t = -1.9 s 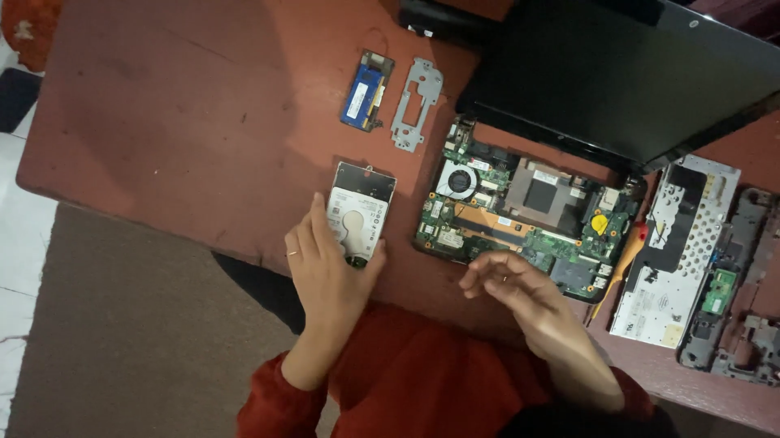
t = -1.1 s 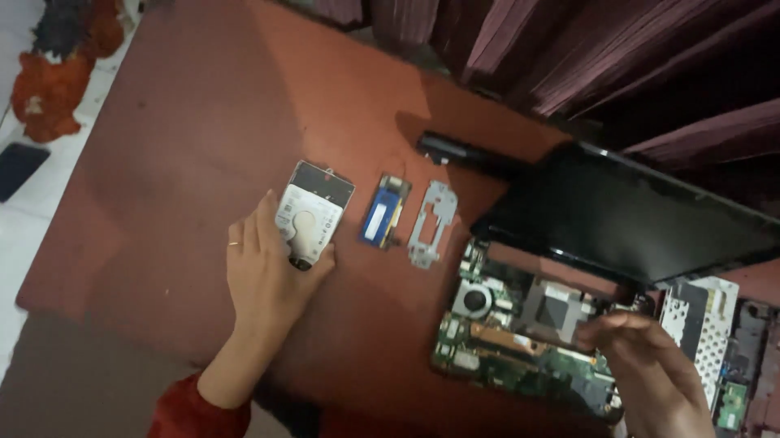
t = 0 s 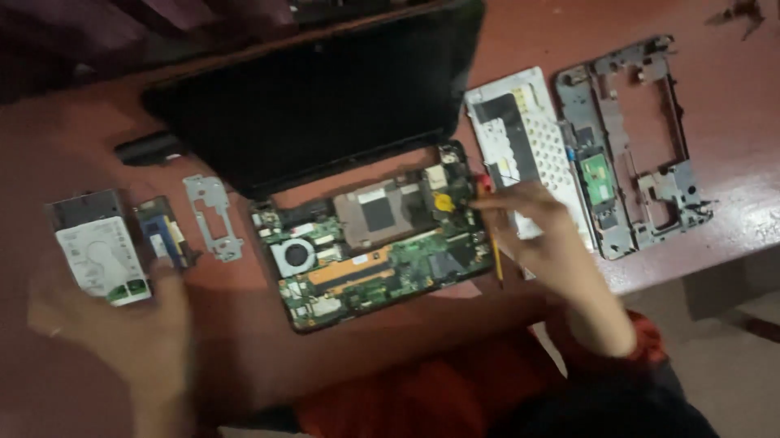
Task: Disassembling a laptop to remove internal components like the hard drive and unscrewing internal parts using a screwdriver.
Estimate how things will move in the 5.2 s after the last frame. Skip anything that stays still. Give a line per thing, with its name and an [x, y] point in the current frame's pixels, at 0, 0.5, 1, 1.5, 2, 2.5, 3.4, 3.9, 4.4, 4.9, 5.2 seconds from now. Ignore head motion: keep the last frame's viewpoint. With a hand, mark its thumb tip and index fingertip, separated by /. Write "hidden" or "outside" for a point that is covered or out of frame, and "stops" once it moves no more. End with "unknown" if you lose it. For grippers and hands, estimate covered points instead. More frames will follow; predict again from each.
yellow coin-cell battery with wire: [444, 203] [453, 212] hidden hidden hidden [436, 262] [94, 276] [102, 256] stops
left hand: [170, 258]/[56, 255] [433, 238]/[428, 217] [442, 232]/[442, 221] [439, 230]/[441, 221] [443, 234]/[440, 221] [415, 272]/[417, 266] [102, 289]/[97, 285] [108, 268]/[97, 277] [274, 276]/[255, 265] [465, 245]/[459, 228] [469, 229]/[461, 222]
right hand: [486, 220]/[475, 198] [454, 224]/[452, 203] [461, 223]/[466, 217] [464, 217]/[468, 215] [468, 219]/[471, 213] [430, 271]/[419, 255] [334, 266]/[332, 264] [323, 257]/[322, 252] [516, 191]/[514, 183] [526, 166]/[519, 161] [498, 215]/[491, 210]

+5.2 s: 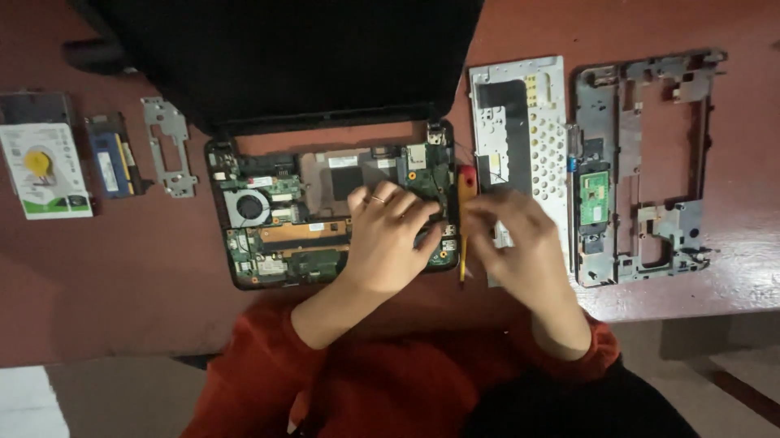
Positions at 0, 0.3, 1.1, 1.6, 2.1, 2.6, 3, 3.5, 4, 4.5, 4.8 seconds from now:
yellow screwdriver with red cap: [466, 214] [466, 214] [466, 214] [466, 214] [466, 214] [466, 214] [462, 214] [479, 245] [297, 215] [259, 242] [225, 258]
left hand: [440, 221]/[434, 211] [440, 213]/[437, 212] [441, 212]/[434, 209] [426, 211]/[421, 210] [463, 226]/[460, 191] [314, 273]/[288, 239] [248, 250]/[239, 237] [259, 261]/[269, 243] [281, 262]/[276, 234] [274, 262]/[269, 236] [284, 270]/[269, 247]
right hand: [473, 213]/[465, 206] [463, 210]/[456, 204] [450, 237]/[444, 224] [450, 236]/[442, 224] [464, 214]/[470, 181] [520, 200]/[530, 174] [458, 221]/[479, 177] [486, 258]/[494, 179] [323, 224]/[313, 194] [267, 248]/[260, 250] [238, 269]/[212, 286]

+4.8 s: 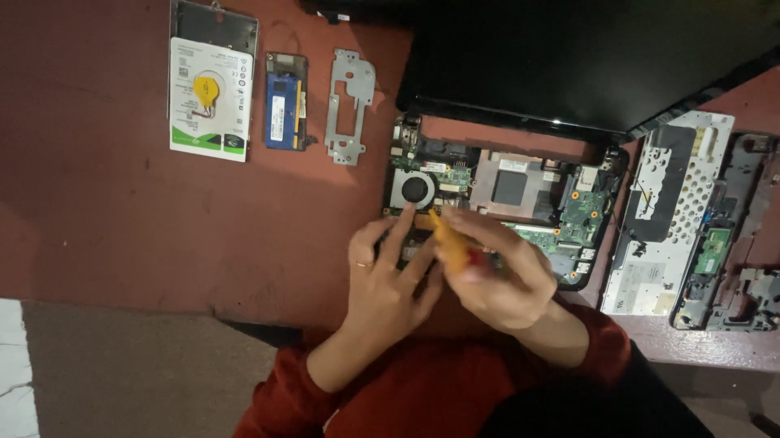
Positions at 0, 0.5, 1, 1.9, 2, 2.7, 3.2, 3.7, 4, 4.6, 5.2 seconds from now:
yellow screwdriver with red cap: [453, 247] [455, 242] [446, 251] [458, 236] [461, 232] [469, 234] [457, 239] [469, 236] [477, 225] [474, 230] [475, 240]
left hand: [437, 262]/[440, 238] [446, 249]/[469, 237] [453, 252]/[460, 221] [443, 239]/[467, 235] [452, 239]/[476, 232] [460, 231]/[468, 214] [455, 246]/[467, 238] [457, 245]/[470, 219] [450, 225]/[479, 212] [463, 239]/[470, 212] [400, 212]/[435, 206]
right hand: [440, 258]/[454, 275] [455, 272]/[450, 264] [425, 275]/[433, 266] [460, 268]/[450, 255] [454, 270]/[457, 250] [494, 253]/[473, 226] [479, 270]/[471, 239] [477, 271]/[481, 216] [503, 244]/[496, 204] [477, 246]/[477, 215] [484, 251]/[489, 232]

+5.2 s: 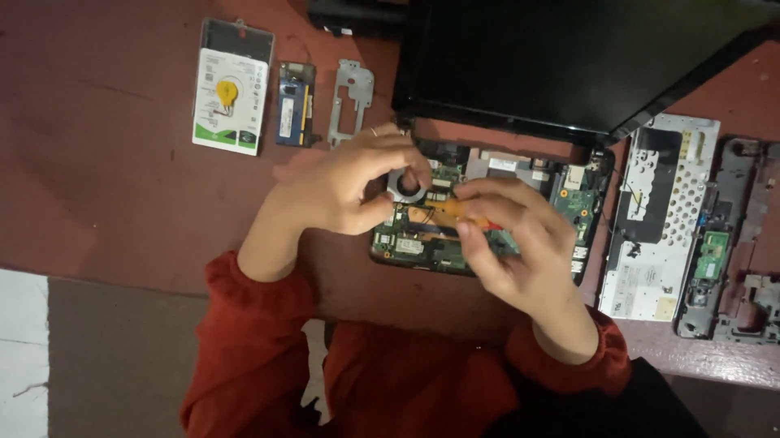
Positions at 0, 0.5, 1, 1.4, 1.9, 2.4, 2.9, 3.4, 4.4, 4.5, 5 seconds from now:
yellow screwdriver with red cap: [453, 212] [462, 216] [489, 212] [492, 210] [495, 210] [494, 211] [500, 213] [488, 216] [475, 223] [474, 228] [479, 221]
left hand: [391, 196]/[423, 189] [400, 197]/[423, 190] [410, 206]/[417, 188] [409, 204]/[412, 189] [413, 208]/[414, 191] [406, 203]/[409, 186] [403, 201]/[407, 185] [405, 205]/[408, 185] [407, 205]/[406, 186] [407, 203]/[405, 187] [408, 207]/[410, 183]
right hand: [463, 222]/[466, 204] [474, 243]/[467, 229] [477, 207]/[501, 207] [484, 198]/[513, 206] [487, 201]/[513, 207] [490, 202]/[515, 206] [489, 204]/[514, 206] [479, 207]/[505, 212] [463, 220]/[478, 228] [463, 223]/[478, 232] [467, 212]/[489, 219]

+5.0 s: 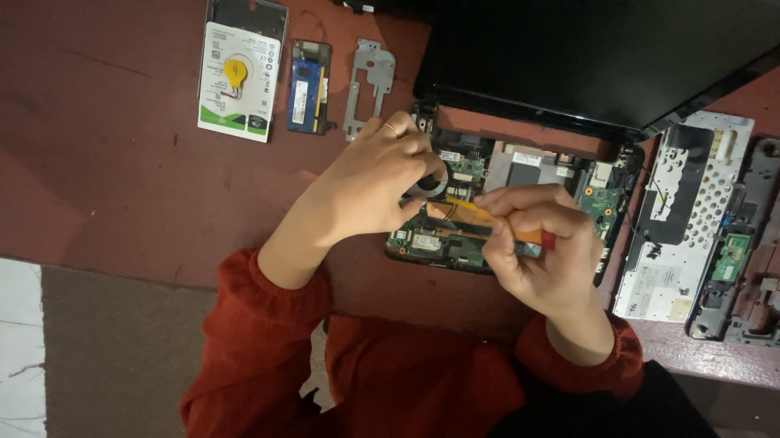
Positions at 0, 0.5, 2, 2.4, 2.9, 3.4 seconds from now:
yellow screwdriver with red cap: [502, 223] [495, 227] [469, 205] [468, 209] [488, 211] [477, 218]
left hand: [421, 202]/[424, 176] [420, 204]/[427, 180] [443, 244]/[448, 144] [454, 244]/[449, 150] [442, 243]/[451, 148] [445, 245]/[452, 150]
right hand: [489, 213]/[513, 222] [480, 222]/[495, 236] [471, 219]/[473, 196] [452, 257]/[456, 223] [477, 223]/[509, 185] [487, 240]/[502, 227]

